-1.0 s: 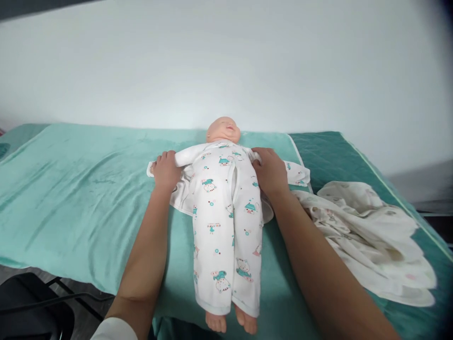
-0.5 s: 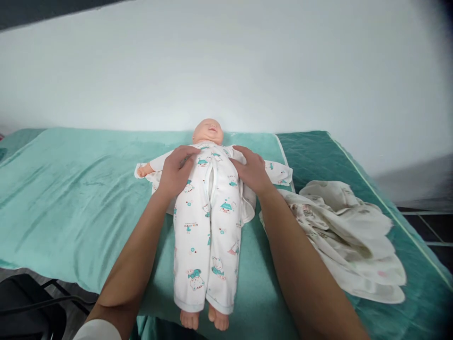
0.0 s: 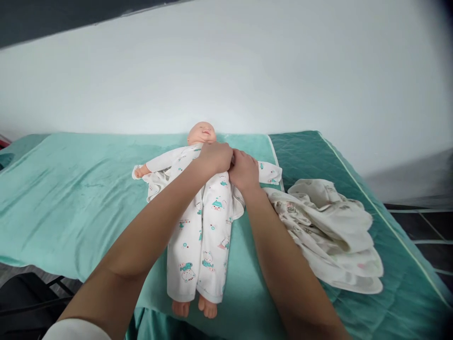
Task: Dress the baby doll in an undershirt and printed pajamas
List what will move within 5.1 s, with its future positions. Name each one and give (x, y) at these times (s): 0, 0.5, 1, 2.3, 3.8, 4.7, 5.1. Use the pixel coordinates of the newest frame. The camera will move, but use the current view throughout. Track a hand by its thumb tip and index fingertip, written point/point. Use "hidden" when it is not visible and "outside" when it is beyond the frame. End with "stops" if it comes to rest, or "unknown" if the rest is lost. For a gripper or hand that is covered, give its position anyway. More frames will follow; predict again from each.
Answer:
baby doll with white cloth body: (201, 191) (191, 179) (186, 174) (175, 195) (189, 190) (192, 168) (192, 168)
white pajama top with teal print: (239, 194) (241, 187) (238, 185) (225, 181) (231, 182) stops
white pajama pants with teal print: (201, 227) (201, 227) (201, 227) (201, 227) (190, 227) (189, 229) (190, 237)
left hand: (225, 163)/(225, 165) (229, 163)/(229, 156) (226, 166)/(228, 165) (200, 157)/(210, 150) (177, 161)/(178, 165) (171, 162)/(169, 174) (157, 202)/(156, 210)
right hand: (232, 162)/(228, 154) (241, 159)/(239, 153) (242, 159)/(241, 161) (248, 154)/(250, 149) (188, 173)/(197, 161) (202, 198)/(221, 203) (203, 208)/(217, 208)

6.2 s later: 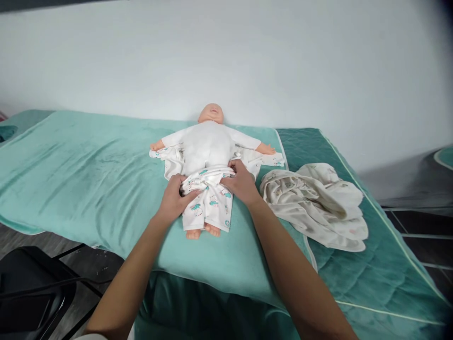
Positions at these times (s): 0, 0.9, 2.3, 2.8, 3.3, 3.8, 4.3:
white pajama pants with teal print: (207, 196) (208, 196) (201, 244) hidden hidden hidden (163, 192)
left hand: (197, 190)/(188, 186) (194, 184)/(191, 181) (176, 280)/(179, 261) unknown
right hand: (220, 178)/(228, 169) (207, 221)/(221, 192) (214, 277)/(216, 245) unknown

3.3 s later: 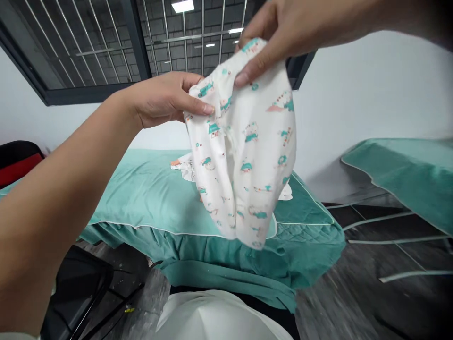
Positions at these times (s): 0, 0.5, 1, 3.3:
white pajama top with teal print: (187, 170) (187, 170) (187, 170) (216, 144)
white pajama pants with teal print: (242, 142) (193, 156) (185, 184) (201, 181)
left hand: (213, 111)/(212, 113) (191, 129)/(189, 127) (179, 175)/(176, 171) (202, 159)/(204, 153)

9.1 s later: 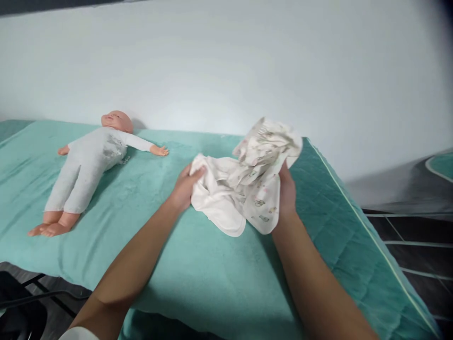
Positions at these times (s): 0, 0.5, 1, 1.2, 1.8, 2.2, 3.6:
cream wrap-style baby top: (219, 194) (236, 219) (225, 213) (225, 214) (210, 190) (211, 190) (200, 228)
cream printed baby pants: (267, 156) (252, 175) (212, 175) (219, 177) (312, 161) (294, 196) (355, 304)
left hand: (206, 165)/(208, 164) (232, 204)/(231, 205) (213, 188)/(209, 190) (216, 189)/(208, 195) (180, 157)/(180, 161) (181, 158)/(180, 164) (122, 172)/(155, 140)

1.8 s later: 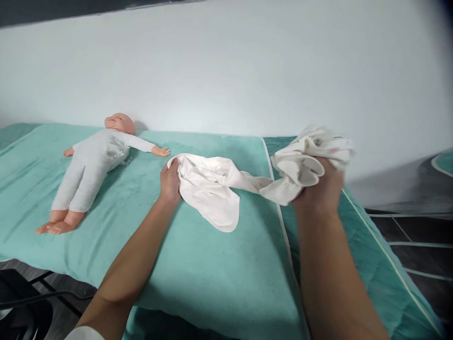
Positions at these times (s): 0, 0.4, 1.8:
cream printed baby pants: (310, 161) (294, 195) (342, 293)
left hand: (180, 158)/(181, 161) (181, 158)/(181, 164) (125, 170)/(155, 141)
right hand: (308, 152)/(323, 145) (280, 184)/(297, 178) (287, 162)/(247, 150)

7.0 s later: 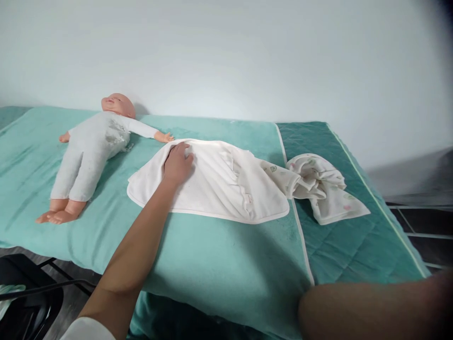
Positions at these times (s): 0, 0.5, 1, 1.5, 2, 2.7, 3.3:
cream wrap-style baby top: (212, 181) (205, 181) (207, 177) (203, 177) (201, 177) (200, 181) (204, 183)
left hand: (190, 154)/(191, 147) (186, 152)/(184, 136) (196, 154)/(193, 140) (196, 175)/(188, 162) (136, 174)/(134, 174) (129, 150)/(126, 148) (146, 178)/(150, 175)

